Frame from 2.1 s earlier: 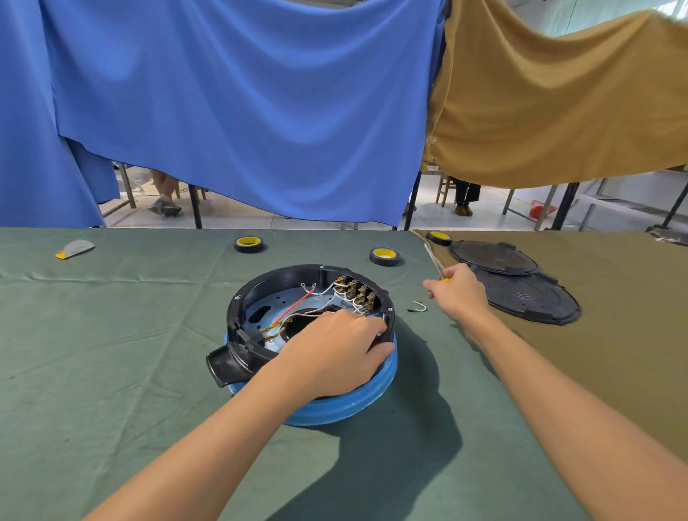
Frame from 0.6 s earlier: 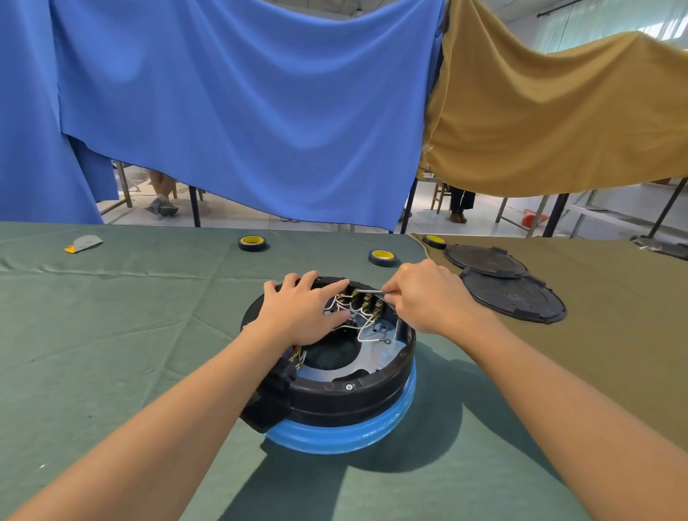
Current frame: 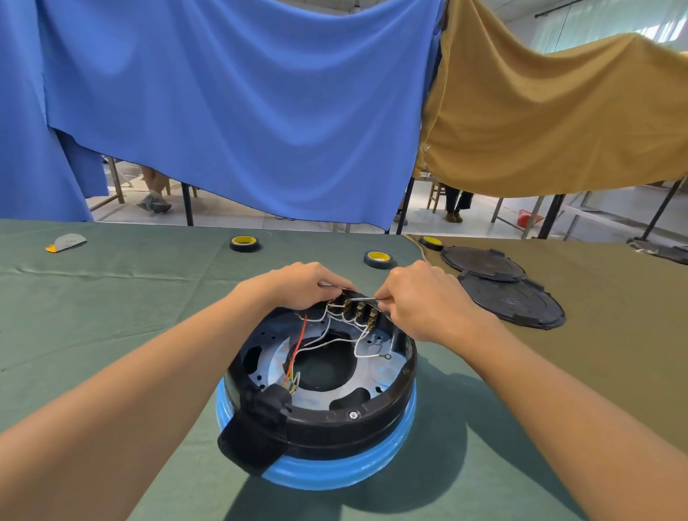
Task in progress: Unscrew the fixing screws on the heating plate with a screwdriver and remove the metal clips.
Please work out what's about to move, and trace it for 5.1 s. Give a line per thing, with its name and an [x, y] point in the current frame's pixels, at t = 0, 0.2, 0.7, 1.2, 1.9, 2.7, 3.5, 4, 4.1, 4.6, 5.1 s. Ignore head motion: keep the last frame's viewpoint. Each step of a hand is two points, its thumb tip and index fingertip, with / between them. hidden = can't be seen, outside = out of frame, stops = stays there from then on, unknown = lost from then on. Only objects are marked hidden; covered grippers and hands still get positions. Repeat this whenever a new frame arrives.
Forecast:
yellow-handled screwdriver: [370, 299] [368, 300] [370, 296] [365, 299] [375, 307] [369, 305] [366, 301] [363, 293] [367, 290] [367, 303] [384, 305]
right hand: [377, 295]/[375, 293] [380, 296]/[373, 292] [390, 291]/[372, 293] [386, 296]/[379, 300] [390, 308]/[379, 313] [387, 305]/[381, 309] [383, 298]/[390, 303] [380, 278]/[367, 278] [385, 277]/[367, 284] [387, 303]/[379, 305] [366, 314]/[351, 319]

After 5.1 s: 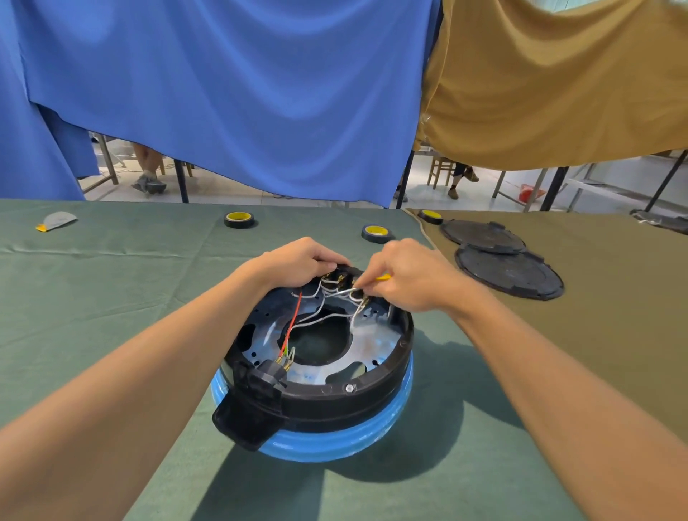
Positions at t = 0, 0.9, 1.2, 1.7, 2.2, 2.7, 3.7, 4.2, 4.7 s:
yellow-handled screwdriver: [381, 278] [394, 244] [428, 235] [406, 241] [392, 256] stops
right hand: [362, 287]/[347, 293] [395, 231]/[417, 238] [412, 226]/[441, 223] [417, 213]/[389, 237] [380, 252]/[387, 268] [375, 250]/[376, 267] [382, 254]/[383, 265] [385, 254]/[385, 270] [379, 254]/[379, 269]

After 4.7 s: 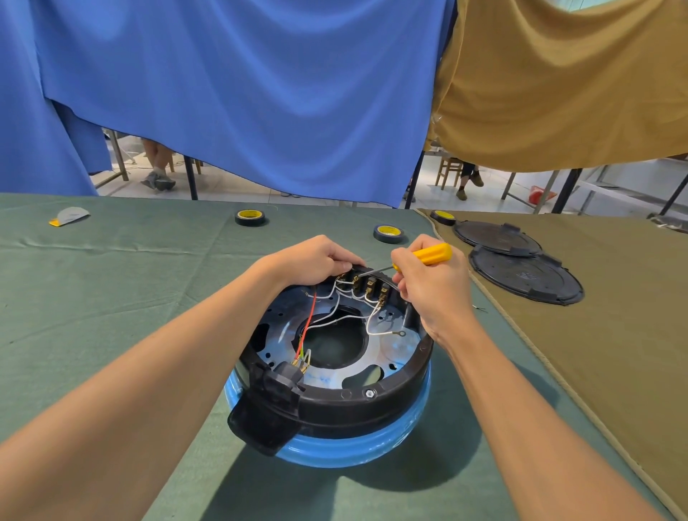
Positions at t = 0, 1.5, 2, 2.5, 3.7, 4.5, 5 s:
black and blue cooker base: [330, 365] [330, 364] [328, 366] [328, 367] [326, 379] stops
yellow-handled screwdriver: [409, 261] [408, 250] [408, 253] [404, 256] [385, 253] [377, 248] [380, 249]
left hand: [344, 262]/[363, 263] [345, 261]/[365, 263] [346, 264]/[365, 266] [346, 264]/[365, 265] [326, 269]/[340, 271] stops
right hand: [396, 253]/[396, 269] [398, 245]/[406, 253] [400, 242]/[402, 253] [394, 246]/[399, 259] [374, 244]/[377, 260] [368, 243]/[376, 249] [373, 243]/[379, 250]

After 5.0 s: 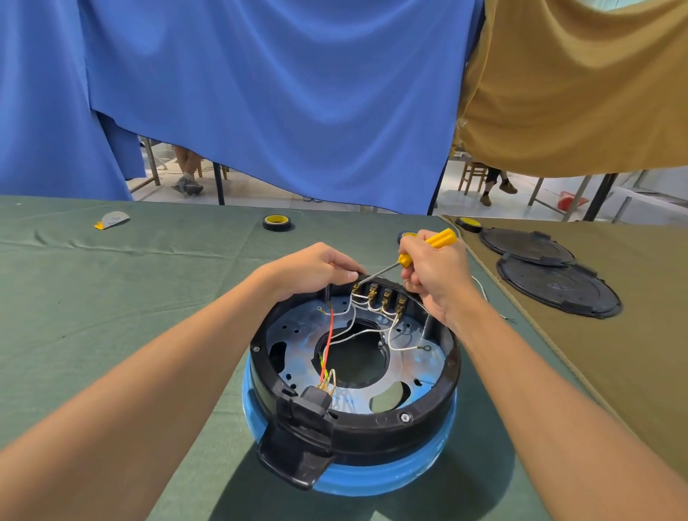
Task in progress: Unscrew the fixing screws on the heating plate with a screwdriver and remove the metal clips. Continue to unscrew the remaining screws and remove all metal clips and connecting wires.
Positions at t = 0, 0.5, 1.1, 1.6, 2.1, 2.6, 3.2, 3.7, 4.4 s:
yellow-handled screwdriver: [409, 257] [419, 250] [515, 313] [482, 317] [493, 307] [498, 326] [542, 322] [465, 289] [396, 267]
short white wire with ring terminals: [344, 312] [344, 312] [318, 325] [333, 323] [359, 263] [495, 294] [457, 293] [428, 293] [428, 293]
left hand: [353, 274]/[368, 276] [354, 274]/[368, 274] [315, 290]/[319, 293] [301, 304]/[300, 309] [324, 258]/[318, 262] [444, 288]/[438, 297] [459, 297]/[443, 275] [387, 273]/[370, 285] [358, 272]/[377, 275]
right hand: [401, 250]/[408, 258] [409, 239]/[419, 250] [505, 280]/[490, 296] [474, 310]/[470, 295] [486, 305]/[523, 282] [485, 287]/[462, 302] [507, 310]/[506, 307] [440, 298]/[439, 299] [394, 275]/[398, 279]

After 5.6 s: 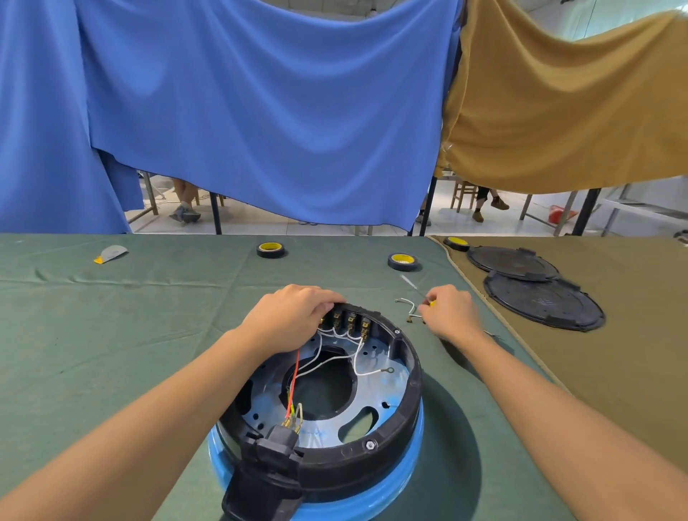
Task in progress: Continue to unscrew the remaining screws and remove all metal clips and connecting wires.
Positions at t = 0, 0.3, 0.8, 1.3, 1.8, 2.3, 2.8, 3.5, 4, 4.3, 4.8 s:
yellow-handled screwdriver: [429, 301] [455, 285] [428, 319] [407, 329] [403, 326] [379, 320] [400, 320] [383, 313] [394, 324] [394, 322] [389, 325]
left hand: [326, 299]/[346, 298] [322, 298]/[343, 298] [342, 298]/[350, 300] [358, 306]/[357, 320] [362, 313]/[364, 316] [364, 316]/[367, 313] [364, 313]/[369, 314] [365, 314]/[368, 312] [365, 314]/[370, 313] [354, 308]/[364, 307] [339, 306]/[345, 309]
right hand: [423, 305]/[424, 311] [448, 291]/[448, 283] [416, 323]/[415, 320] [396, 325]/[394, 326] [388, 325]/[388, 321] [388, 313]/[384, 317] [388, 322]/[388, 331] [386, 305]/[379, 309] [381, 327]/[371, 330] [383, 322]/[374, 322] [378, 323]/[372, 328]

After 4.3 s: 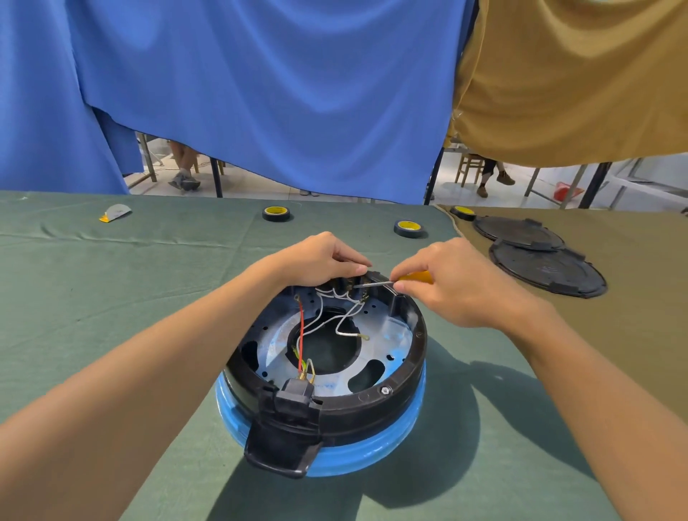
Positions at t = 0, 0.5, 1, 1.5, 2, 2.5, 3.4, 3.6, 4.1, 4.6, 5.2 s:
yellow-handled screwdriver: [404, 279] [399, 282] [374, 283] [382, 251] [395, 269] [379, 258] [385, 269] [397, 256] [376, 273] [369, 263] [372, 265]
left hand: [363, 267]/[373, 267] [348, 265]/[354, 269] [350, 264]/[359, 269] [349, 267]/[357, 267] [350, 267]/[359, 270] [350, 266]/[359, 269] [350, 265]/[358, 265] [341, 267]/[350, 264] [328, 267]/[337, 271] stops
right hand: [394, 278]/[384, 279] [388, 279]/[382, 285] [379, 278]/[382, 289] [376, 255]/[370, 258] [385, 272]/[378, 273] [382, 253]/[378, 259] [382, 264]/[377, 270] [384, 260]/[379, 264] [365, 274]/[358, 272] [362, 265]/[353, 270] [364, 265]/[357, 272]

